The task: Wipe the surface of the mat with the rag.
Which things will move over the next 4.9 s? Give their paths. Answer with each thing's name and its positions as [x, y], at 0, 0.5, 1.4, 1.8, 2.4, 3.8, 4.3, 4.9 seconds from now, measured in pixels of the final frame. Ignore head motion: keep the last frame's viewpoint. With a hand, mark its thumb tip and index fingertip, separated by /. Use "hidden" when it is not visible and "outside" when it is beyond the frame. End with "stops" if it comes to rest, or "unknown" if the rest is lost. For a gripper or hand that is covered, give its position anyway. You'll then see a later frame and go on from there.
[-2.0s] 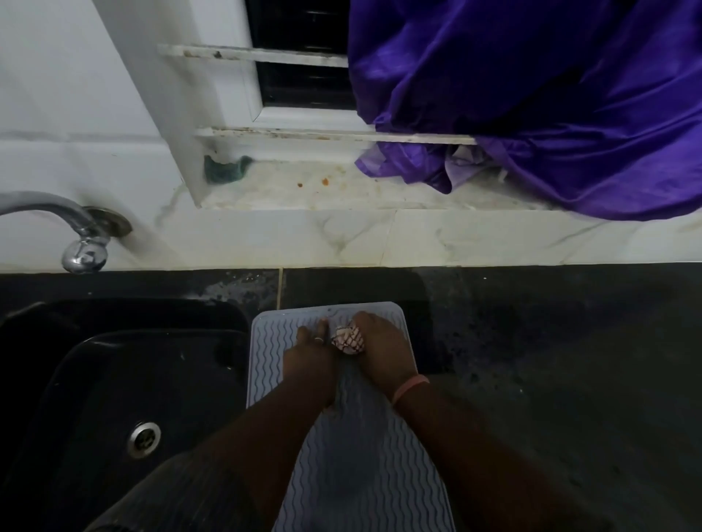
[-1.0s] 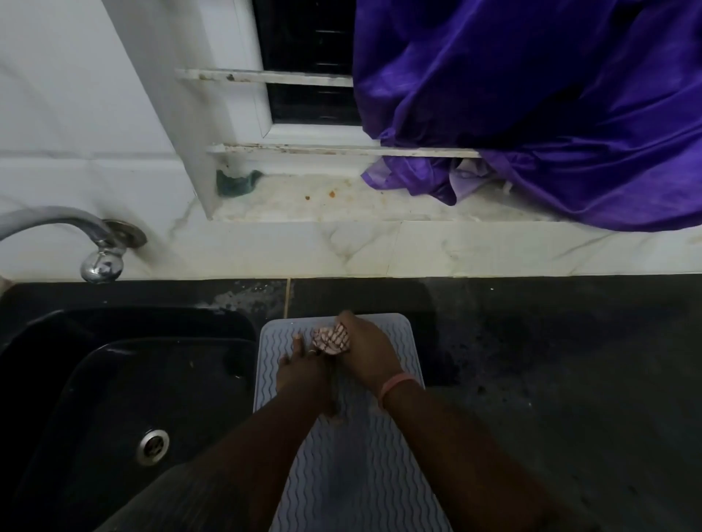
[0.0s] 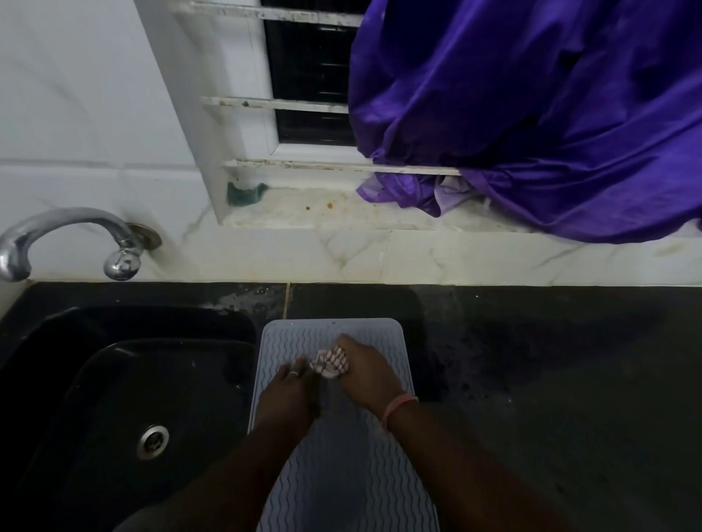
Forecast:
pink checkered rag: [330, 362] [325, 378] [333, 393] [341, 526] [323, 423] outside [310, 510] [338, 527]
left hand: [319, 404]/[315, 357] [315, 424]/[311, 357] [313, 501]/[311, 411] [312, 497]/[310, 409] outside/[285, 450] outside/[275, 475] outside/[263, 473] outside/[281, 464]
right hand: [325, 366]/[333, 359] [313, 381]/[329, 372] [333, 394]/[339, 390] outside/[347, 519] [323, 428]/[330, 425] outside [300, 510]/[308, 500] outside/[322, 505]

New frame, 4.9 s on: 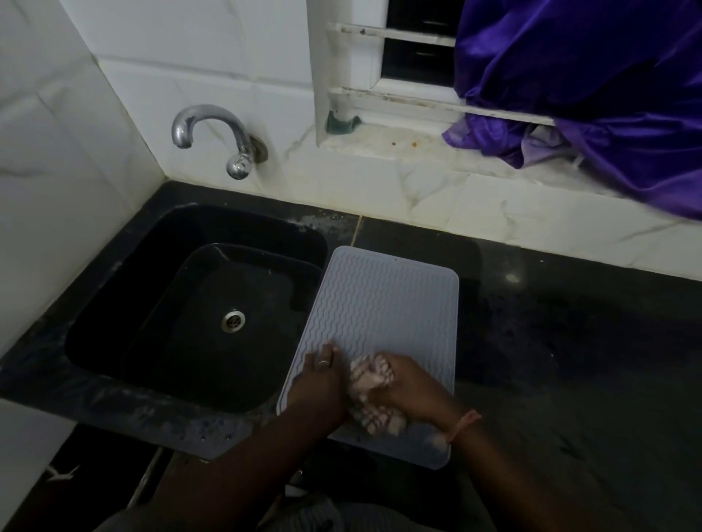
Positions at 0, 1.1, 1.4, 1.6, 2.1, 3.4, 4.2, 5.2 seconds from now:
pink checkered rag: [373, 392] [389, 403] [414, 345] [413, 310] [399, 340] [399, 288] [396, 283] [413, 363]
left hand: [344, 398]/[334, 344] [370, 395]/[360, 336] [362, 403]/[361, 338] [361, 406]/[361, 337] [372, 359]/[361, 337] [367, 368]/[356, 300] [366, 367]/[356, 299] [364, 364]/[355, 307]
right hand: [362, 393]/[363, 375] [388, 413]/[389, 398] [410, 346]/[417, 343] [418, 314]/[421, 307] [401, 347]/[411, 327] [399, 280]/[399, 267] [395, 274]/[392, 267] [415, 349]/[416, 357]

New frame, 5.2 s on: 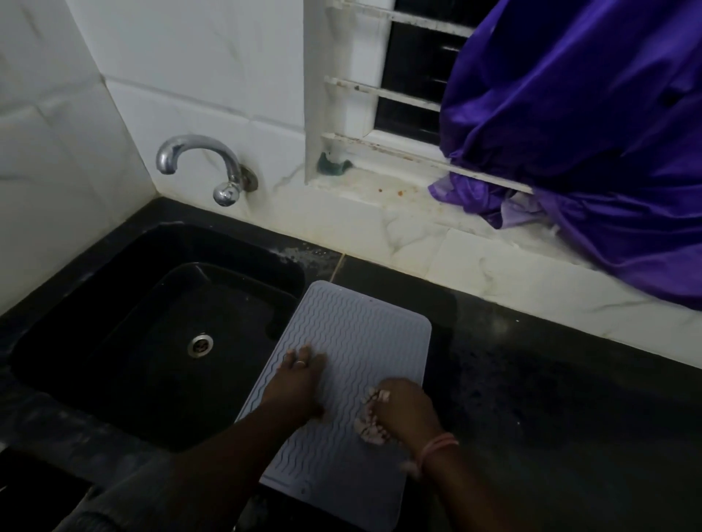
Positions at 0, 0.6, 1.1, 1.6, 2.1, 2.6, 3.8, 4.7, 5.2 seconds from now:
pink checkered rag: [373, 417] [367, 369] [281, 416] [322, 343] [282, 449] [298, 404] [287, 417] [290, 403] [254, 400]
left hand: [322, 412]/[322, 348] [260, 459]/[264, 370] [267, 440]/[264, 369] [258, 453]/[262, 370] [258, 457]/[261, 371] [296, 365]/[307, 395] [286, 424]/[300, 393] [264, 392]/[266, 404] [238, 376]/[257, 387]
right hand: [376, 402]/[376, 410] [362, 375]/[368, 357] [266, 415]/[269, 406] [311, 356]/[312, 337] [275, 456]/[268, 446] [291, 396]/[297, 365] [290, 389]/[287, 396] [307, 374]/[313, 355] [271, 383]/[265, 369]

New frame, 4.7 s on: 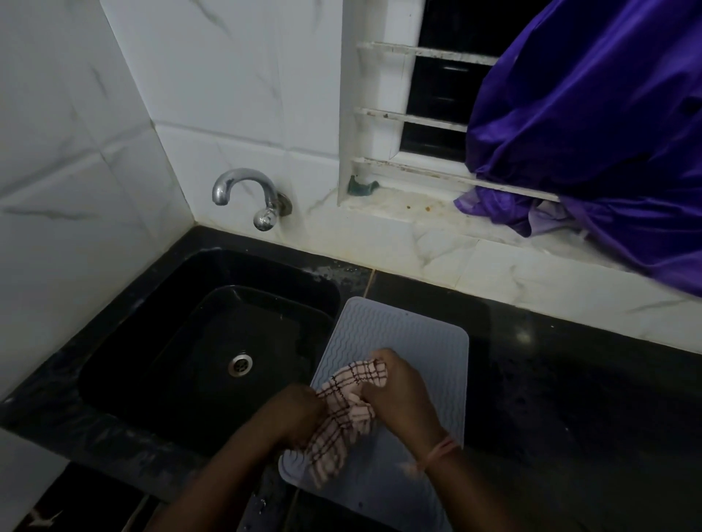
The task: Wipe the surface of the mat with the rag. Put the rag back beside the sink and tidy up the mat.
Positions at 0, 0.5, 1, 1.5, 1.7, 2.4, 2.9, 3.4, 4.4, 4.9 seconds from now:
pink checkered rag: [343, 415] [311, 412] [248, 358] [204, 280] [204, 263] [198, 237] stops
gray ribbed silicone mat: [386, 408] [386, 408] [386, 408] [386, 408] [386, 408] [386, 408] [386, 408] [386, 408] [392, 402] [421, 363]
left hand: [321, 404]/[322, 417] [297, 389]/[312, 400] [220, 327]/[223, 348] [173, 272]/[175, 256] [178, 250]/[184, 243] [181, 237]/[187, 232] [235, 279]/[242, 272] [330, 360]/[330, 349] [355, 338]/[357, 348] [382, 304]/[386, 311]
right hand: [361, 385]/[365, 366] [334, 394]/[327, 381] [227, 363]/[227, 335] [204, 276]/[229, 259] [202, 253]/[213, 245] [201, 245]/[205, 241] [247, 279]/[241, 285] [402, 358]/[396, 369] [458, 376]/[451, 361] [484, 338]/[483, 324]

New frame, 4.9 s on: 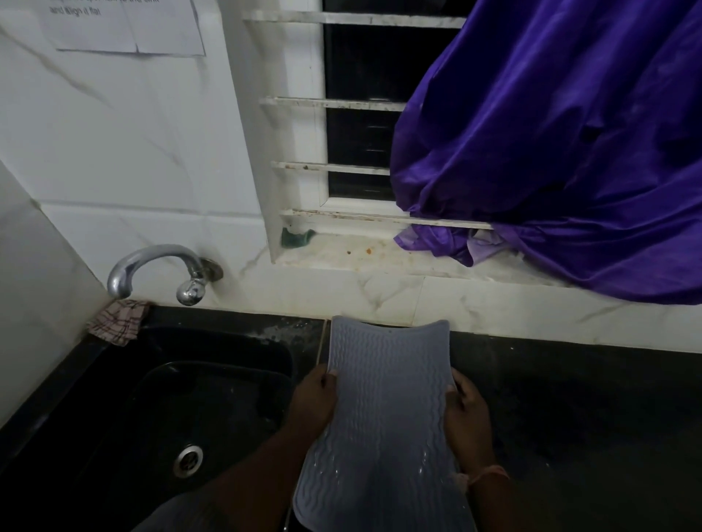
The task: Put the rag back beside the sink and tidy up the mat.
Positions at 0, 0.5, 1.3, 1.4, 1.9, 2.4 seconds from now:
left hand: [335, 368]/[342, 374] [333, 369]/[336, 378] [321, 388]/[324, 383] [324, 403]/[324, 390] [339, 460]/[332, 421] [335, 464]/[338, 428]
right hand: [448, 385]/[445, 369] [448, 376]/[443, 361] [457, 402]/[456, 395] [441, 421]/[445, 418] [405, 441]/[416, 416] [406, 448]/[419, 416]

